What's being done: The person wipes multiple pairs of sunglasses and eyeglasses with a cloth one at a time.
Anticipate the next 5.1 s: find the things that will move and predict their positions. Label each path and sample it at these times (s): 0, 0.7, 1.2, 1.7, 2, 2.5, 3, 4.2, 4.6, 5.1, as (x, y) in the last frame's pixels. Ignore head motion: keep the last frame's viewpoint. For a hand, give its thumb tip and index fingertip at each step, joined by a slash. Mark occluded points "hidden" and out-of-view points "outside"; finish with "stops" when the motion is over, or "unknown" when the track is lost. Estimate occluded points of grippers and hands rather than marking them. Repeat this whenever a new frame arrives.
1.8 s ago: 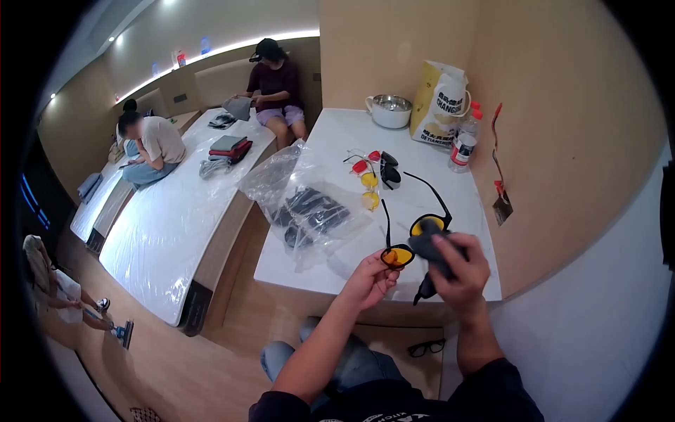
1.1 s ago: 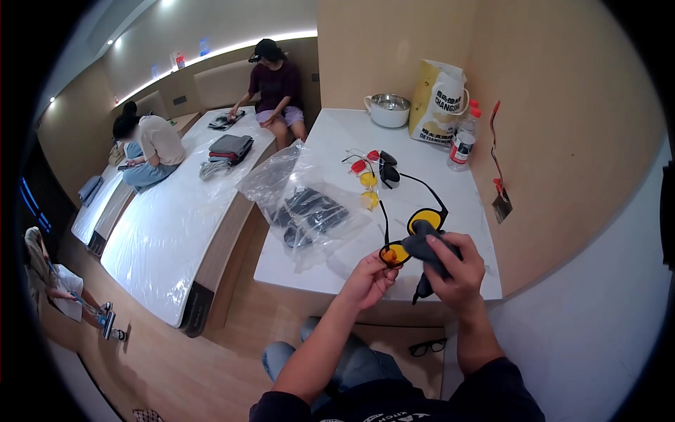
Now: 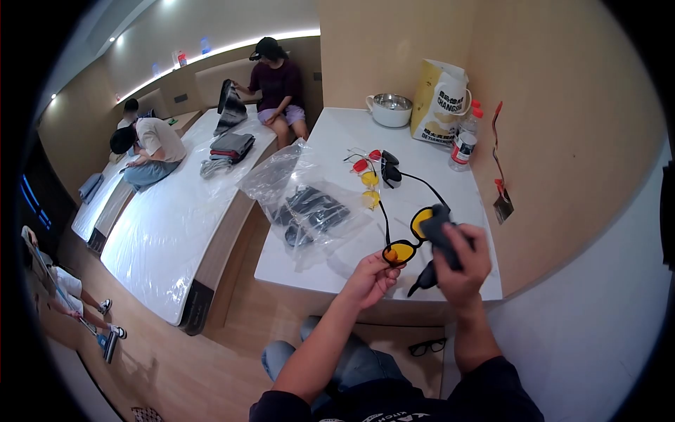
dark grey cleaning cloth: (440, 244) (415, 257) (413, 263) (415, 265) (416, 262) (414, 264) (413, 264) (426, 253) (411, 265) (420, 260)
right hand: (433, 252)/(438, 227) (418, 265)/(417, 241) (415, 269)/(411, 246) (415, 273)/(413, 250) (417, 270)/(417, 247) (415, 271)/(415, 248) (415, 272)/(414, 249) (423, 260)/(427, 237) (412, 271)/(412, 248) (419, 264)/(423, 241)

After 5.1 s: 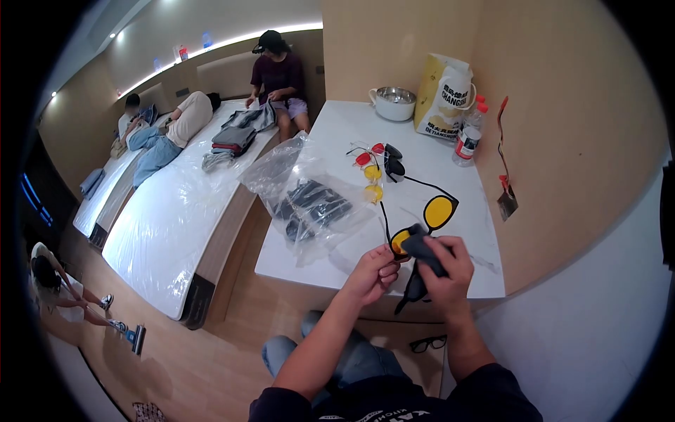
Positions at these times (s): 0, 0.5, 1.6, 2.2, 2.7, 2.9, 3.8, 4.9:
black-framed sunglasses with yellow lenses: (423, 228) (423, 226) (420, 258) (409, 240) (410, 239) (410, 239) (410, 241) (349, 229)
dark grey cleaning cloth: (423, 257) (412, 274) (463, 245) stops
left hand: (390, 246)/(395, 249) (389, 249)/(400, 247) (389, 254)/(386, 255) (377, 244)/(377, 242) (375, 242)/(381, 241) (376, 243)/(380, 243) (386, 252)/(382, 250) (312, 254)/(307, 238)
right hand: (422, 262)/(426, 238) (416, 280)/(412, 259) (438, 190)/(430, 206) (434, 202)/(427, 224) (424, 216)/(424, 222) (424, 216)/(424, 222) (427, 213)/(423, 221) (366, 223)/(367, 228)

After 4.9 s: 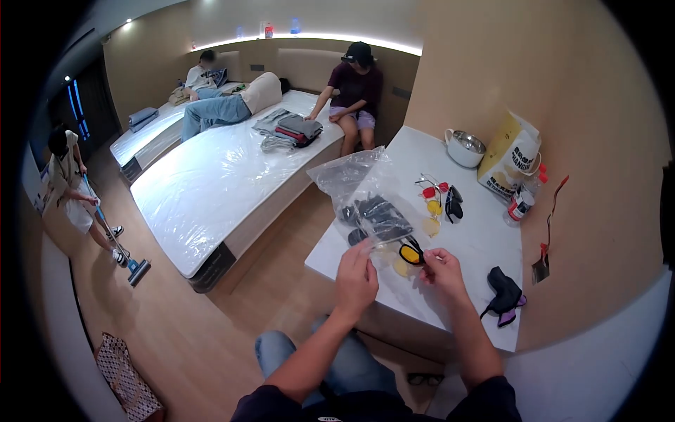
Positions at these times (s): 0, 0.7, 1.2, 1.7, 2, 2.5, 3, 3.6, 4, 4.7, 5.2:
black sunglasses with dark lenses: (454, 204) (454, 204) (454, 204) (454, 204) (454, 204) (455, 200) (473, 264) (453, 289) stops
left hand: (369, 264)/(372, 248) (377, 347)/(377, 319) unknown
right hand: (424, 251)/(423, 256) (403, 260)/(398, 257) unknown

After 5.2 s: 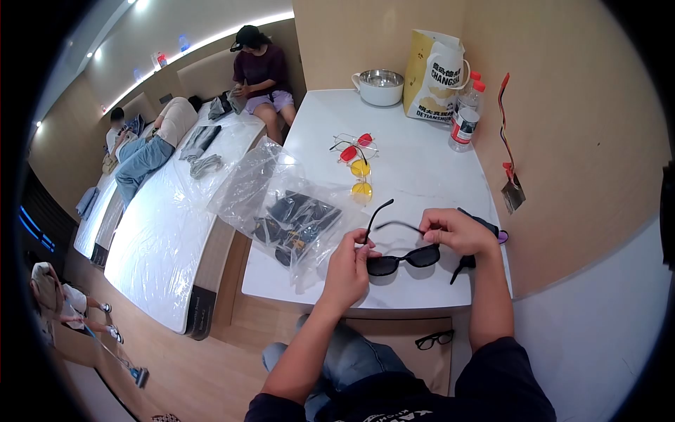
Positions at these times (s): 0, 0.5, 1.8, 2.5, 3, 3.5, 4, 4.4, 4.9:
dark grey cleaning cloth: (479, 228) (479, 228) (479, 228) (470, 235) (431, 257) (414, 262) (431, 255) (416, 258) (414, 259)
black sunglasses with dark lenses: (402, 260) (403, 249) (398, 223) (398, 242) (396, 249) stops
right hand: (424, 239)/(426, 236) (425, 219)/(432, 217) (431, 205)/(435, 208) (465, 245)/(482, 219) (433, 261)/(442, 242) (417, 275)/(414, 248) (429, 264)/(432, 239) (425, 266)/(423, 241) (420, 266)/(419, 242)

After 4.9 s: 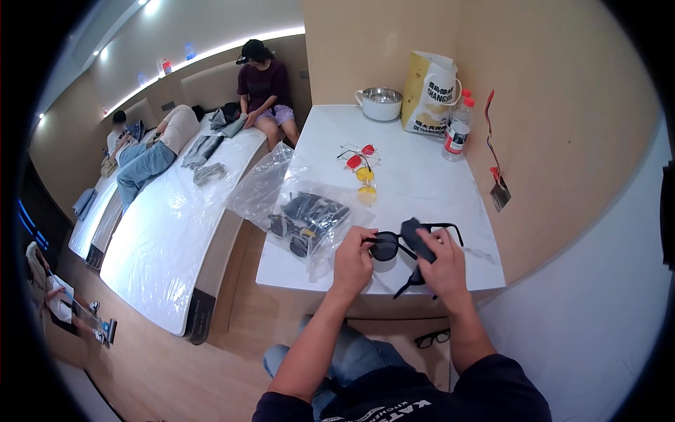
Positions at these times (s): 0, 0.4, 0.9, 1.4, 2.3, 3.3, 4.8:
dark grey cleaning cloth: (418, 244) (422, 241) (419, 250) (425, 251) (416, 244) (398, 249) (400, 247)
right hand: (422, 253)/(420, 232) (423, 247)/(427, 228) (425, 254)/(426, 235) (427, 254)/(427, 235) (417, 249)/(417, 231) (402, 253)/(405, 236) (398, 250)/(399, 234)

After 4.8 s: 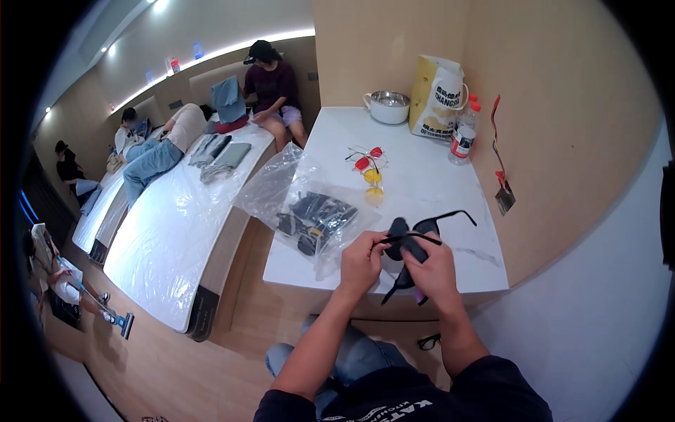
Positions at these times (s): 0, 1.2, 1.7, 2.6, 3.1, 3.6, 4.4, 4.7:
dark grey cleaning cloth: (407, 247) (405, 254) (403, 254) (406, 253) (406, 257) (469, 250) (456, 246) (460, 237)
black sunglasses with dark lenses: (410, 235) (410, 237) (410, 238) (412, 238) (414, 241) (419, 238) (439, 227) (442, 232)
left hand: (381, 242)/(382, 239) (381, 241)/(383, 238) (380, 241)/(382, 237) (383, 243)/(384, 240) (384, 242)/(386, 239) (388, 240)/(389, 242) (404, 239)/(414, 242) (408, 240)/(417, 244)
right hand: (405, 250)/(406, 234) (406, 261)/(403, 239) (403, 262)/(399, 241) (407, 262)/(403, 241) (409, 262)/(407, 239) (464, 255)/(472, 241) (456, 253)/(462, 229) (465, 245)/(470, 220)

